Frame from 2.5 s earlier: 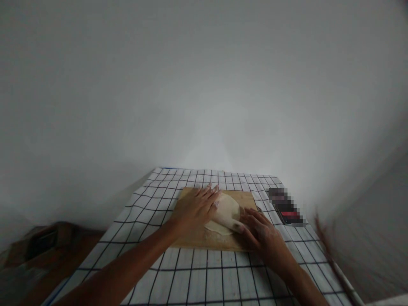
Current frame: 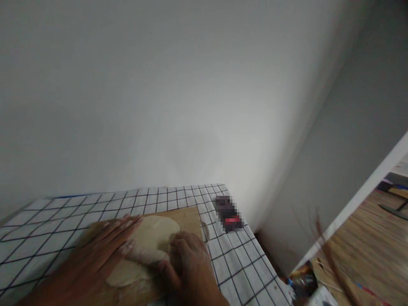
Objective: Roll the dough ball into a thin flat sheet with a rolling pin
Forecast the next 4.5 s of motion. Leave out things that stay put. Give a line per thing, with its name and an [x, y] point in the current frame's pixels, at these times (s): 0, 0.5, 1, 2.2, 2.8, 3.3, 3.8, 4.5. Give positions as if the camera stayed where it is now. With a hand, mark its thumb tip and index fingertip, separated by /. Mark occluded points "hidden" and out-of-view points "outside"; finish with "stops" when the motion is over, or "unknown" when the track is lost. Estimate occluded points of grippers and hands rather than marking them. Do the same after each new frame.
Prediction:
wooden rolling pin: [143, 254] [162, 241] [144, 255] [162, 245] [167, 241] [133, 258] [164, 237] [153, 245]
right hand: [163, 268]/[168, 248] [175, 255]/[171, 240] [166, 269]/[172, 239] [168, 267]/[170, 239] [174, 257]/[176, 239] [163, 267]/[169, 245] [181, 247]/[180, 237] [184, 251]/[178, 237]

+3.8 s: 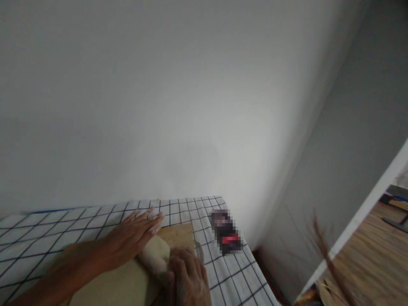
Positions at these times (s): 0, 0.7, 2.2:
wooden rolling pin: [152, 262] [138, 273] [146, 275]
left hand: [159, 229]/[170, 219] [104, 285]/[126, 254] [126, 286]/[139, 254]
right hand: [171, 274]/[170, 262] [174, 281]/[167, 262] [176, 254]/[174, 240]

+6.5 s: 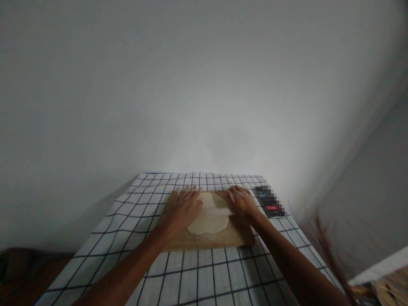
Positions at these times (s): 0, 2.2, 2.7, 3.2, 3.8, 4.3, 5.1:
wooden rolling pin: [212, 212] [205, 205] [216, 222] [213, 202] [223, 220] [216, 205] [214, 207]
left hand: [199, 202]/[201, 191] [192, 201]/[195, 196] [210, 230]/[208, 210] [205, 197]/[206, 195] [215, 229]/[216, 208] [209, 203]/[209, 196] [206, 201]/[208, 194]
right hand: [228, 193]/[227, 195] [212, 184]/[213, 185] [232, 223]/[237, 220] [228, 184]/[224, 184] [247, 222]/[239, 209] [227, 189]/[224, 187] [226, 191]/[225, 190]

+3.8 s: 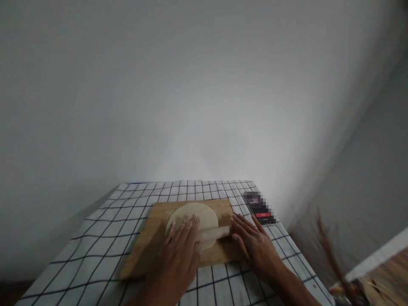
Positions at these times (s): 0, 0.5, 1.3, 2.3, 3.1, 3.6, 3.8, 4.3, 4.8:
wooden rolling pin: [210, 235] [203, 217] [201, 219] [196, 210] [210, 227] [195, 205] [201, 207] [204, 213] [194, 203]
left hand: [201, 245]/[202, 221] [195, 216]/[195, 207] [192, 214]/[194, 205] [189, 205]/[189, 197] [205, 249]/[207, 224] [189, 202]/[188, 199] [196, 206]/[191, 198] [205, 220]/[202, 205] [192, 204]/[189, 200]
right hand: [236, 234]/[228, 220] [216, 198]/[213, 196] [215, 200]/[213, 199] [204, 180]/[205, 187] [230, 225]/[225, 208] [199, 183]/[200, 185] [208, 189]/[206, 190] [217, 196]/[213, 194] [200, 185]/[200, 189]

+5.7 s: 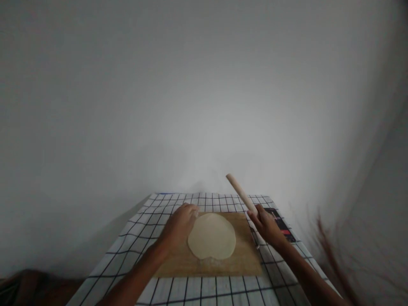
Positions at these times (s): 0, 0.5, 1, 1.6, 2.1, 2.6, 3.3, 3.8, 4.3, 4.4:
wooden rolling pin: [244, 196] [226, 200] [236, 210] [223, 222] [227, 206] [227, 206] [231, 202] [252, 192] [255, 190] [256, 189]
flat sheet of dough: [212, 236] [212, 236] [215, 235] [216, 239] [215, 236] [214, 233] [214, 230] [210, 221] [206, 212] [199, 221]
left hand: [196, 213]/[200, 211] [200, 219]/[202, 218] [212, 216]/[214, 218] [217, 223]/[218, 210] [215, 216]/[217, 219] [211, 213]/[216, 214] [205, 206]/[215, 213] unknown
right hand: [249, 213]/[252, 217] [231, 217]/[235, 219] [233, 216]/[230, 214] [230, 224]/[228, 226] [230, 219]/[229, 221] [232, 221]/[231, 224] [234, 227]/[239, 232] [240, 211]/[236, 209] [245, 205]/[240, 203] [246, 204]/[241, 202]

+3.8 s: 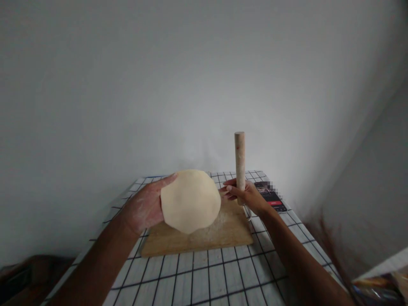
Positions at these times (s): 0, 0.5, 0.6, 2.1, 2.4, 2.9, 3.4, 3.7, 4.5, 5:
wooden rolling pin: [240, 167] [244, 164] [245, 164] [231, 172] [230, 172] [214, 187] [220, 175] [227, 175] [223, 182] [220, 187]
flat sheet of dough: [195, 201] [190, 192] [183, 202] hidden [202, 211] [201, 209] [201, 215] stops
right hand: [228, 188]/[224, 186] [233, 181]/[229, 180] [234, 180]/[230, 179] [229, 189]/[228, 190] [228, 189]/[227, 190] [220, 205]/[223, 208] [223, 195]/[225, 199] [230, 190]/[232, 192] [230, 194]/[234, 196] [229, 200]/[230, 198]

